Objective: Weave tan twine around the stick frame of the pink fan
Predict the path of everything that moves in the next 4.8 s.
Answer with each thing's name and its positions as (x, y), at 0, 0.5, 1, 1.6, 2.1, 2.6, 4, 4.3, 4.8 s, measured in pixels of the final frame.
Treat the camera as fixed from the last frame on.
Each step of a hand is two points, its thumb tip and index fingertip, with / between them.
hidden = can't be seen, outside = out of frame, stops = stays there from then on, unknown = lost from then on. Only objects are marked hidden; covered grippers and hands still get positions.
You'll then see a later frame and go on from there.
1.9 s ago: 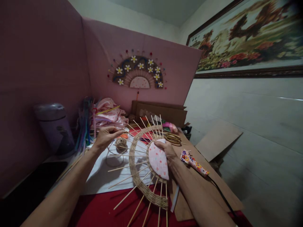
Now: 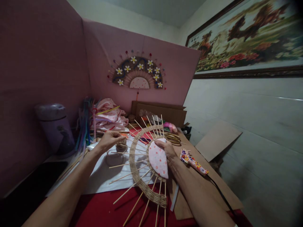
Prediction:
tan twine: (123, 140) (124, 139) (123, 139) (126, 143) (126, 141) hidden (129, 144) (129, 144) (127, 142)
left hand: (128, 137)/(123, 141) (127, 138)/(124, 143) (124, 135)/(122, 140) (130, 141)/(127, 146) (122, 131)/(129, 142) unknown
right hand: (154, 141)/(157, 140) (155, 141)/(157, 140) (155, 141)/(158, 141) (155, 140)/(158, 140) (157, 139)/(159, 135) (164, 134)/(161, 132) (160, 137)/(161, 137) stops

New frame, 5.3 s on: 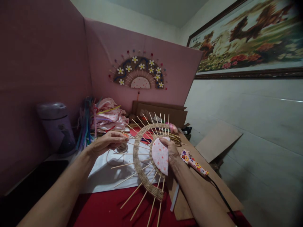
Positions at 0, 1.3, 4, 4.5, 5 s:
tan twine: (127, 141) (126, 145) (129, 145) (130, 147) (131, 147)
left hand: (125, 140)/(127, 141) (127, 145)/(122, 150) (132, 146)/(128, 151) (132, 148)/(131, 150) (133, 148)/(126, 152)
right hand: (165, 134)/(162, 133) (157, 140)/(160, 139) unknown

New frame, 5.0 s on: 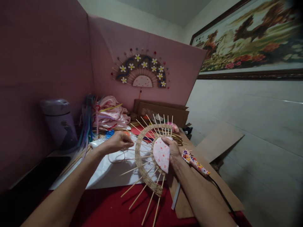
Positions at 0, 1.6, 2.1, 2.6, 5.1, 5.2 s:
tan twine: (133, 145) (132, 146) (131, 146) (131, 146) (135, 139) (135, 139)
left hand: (134, 146)/(128, 150) (134, 145)/(128, 151) (133, 145)/(128, 151) (132, 145)/(132, 150) (138, 135)/(137, 140) (138, 136)/(137, 140)

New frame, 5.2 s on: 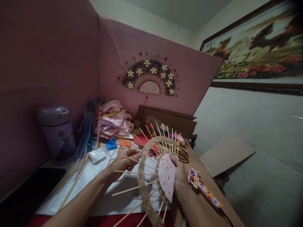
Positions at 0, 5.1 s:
tan twine: (138, 156) (145, 151)
left hand: (142, 153)/(141, 158) (146, 150)/(144, 152)

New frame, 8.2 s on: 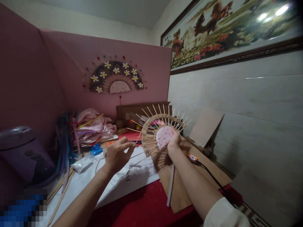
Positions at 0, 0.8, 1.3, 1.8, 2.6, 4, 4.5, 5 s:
left hand: (135, 145)/(134, 148) (138, 142)/(139, 151) (131, 140)/(132, 148) (133, 143)/(133, 149) (135, 147)/(135, 149) (138, 144)/(140, 142) (139, 145)/(141, 144) (142, 147)/(143, 143)
right hand: (172, 127)/(171, 129) (173, 126)/(169, 127) (157, 129)/(159, 128) (160, 128)/(163, 128) (161, 127)/(163, 126) (163, 127)/(164, 127) stops

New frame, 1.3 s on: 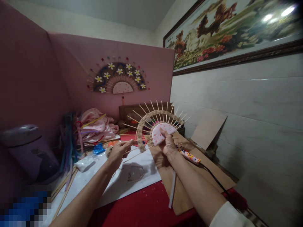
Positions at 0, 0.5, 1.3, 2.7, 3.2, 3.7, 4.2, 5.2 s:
tan twine: (132, 143) (135, 144) (137, 146) (140, 144) (140, 145) (141, 146) (140, 147) (134, 146)
left hand: (133, 140)/(134, 148) (135, 143)/(135, 149) (137, 147)/(137, 149) (140, 145)/(143, 142) (141, 145)/(143, 145) (144, 147)/(145, 143) (140, 148)/(142, 149) (134, 145)/(132, 147)
right hand: (160, 130)/(162, 129) (163, 129)/(165, 129) (163, 128)/(165, 127) (165, 128)/(166, 128) (166, 128)/(166, 128) (166, 127)/(166, 127) (166, 127)/(165, 128) (161, 129)/(163, 128)

